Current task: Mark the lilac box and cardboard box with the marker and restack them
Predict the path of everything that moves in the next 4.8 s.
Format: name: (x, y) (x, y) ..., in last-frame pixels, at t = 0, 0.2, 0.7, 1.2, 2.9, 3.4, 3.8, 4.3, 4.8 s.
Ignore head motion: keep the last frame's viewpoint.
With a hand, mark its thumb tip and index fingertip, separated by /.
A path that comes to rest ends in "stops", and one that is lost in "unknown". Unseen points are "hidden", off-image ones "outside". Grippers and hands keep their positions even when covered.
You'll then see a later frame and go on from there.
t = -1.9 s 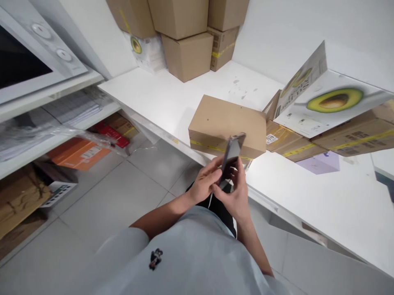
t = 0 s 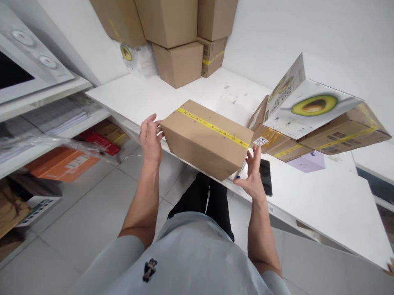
long cardboard box with yellow tape: (206, 139) (207, 138) (205, 136) (253, 166) (354, 173) stops
white avocado-print Super Meal box: (306, 100) (306, 100) (306, 100) (306, 100) (311, 96) (262, 90) (212, 142) stops
left hand: (151, 118)/(157, 115) (161, 127)/(167, 126) (158, 124)/(169, 125) (191, 134)/(204, 134) (287, 97)/(284, 87) unknown
right hand: (234, 181)/(259, 145) (227, 177)/(255, 139) (220, 175)/(247, 137) (287, 238)/(321, 197) (296, 129)/(312, 122) (249, 146)/(259, 135) (204, 185)/(210, 171) (255, 146)/(256, 140) (232, 159)/(238, 157)

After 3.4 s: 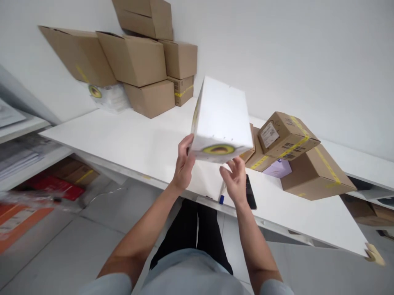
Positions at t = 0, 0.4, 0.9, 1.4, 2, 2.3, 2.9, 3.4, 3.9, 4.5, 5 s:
white avocado-print Super Meal box: (222, 120) (189, 168) (193, 168) (189, 170) (193, 171) (193, 172) (194, 168) (201, 171) (201, 170) (202, 170) (194, 169)
right hand: (222, 168)/(230, 156) (187, 216)/(191, 199) (229, 165)/(230, 159) (211, 181)/(217, 178) (204, 194)/(214, 182) (207, 194)/(221, 172) (214, 195)/(216, 186) (229, 190)/(235, 178) (216, 180)/(222, 169) (214, 181)/(221, 169) (219, 191)/(233, 171)

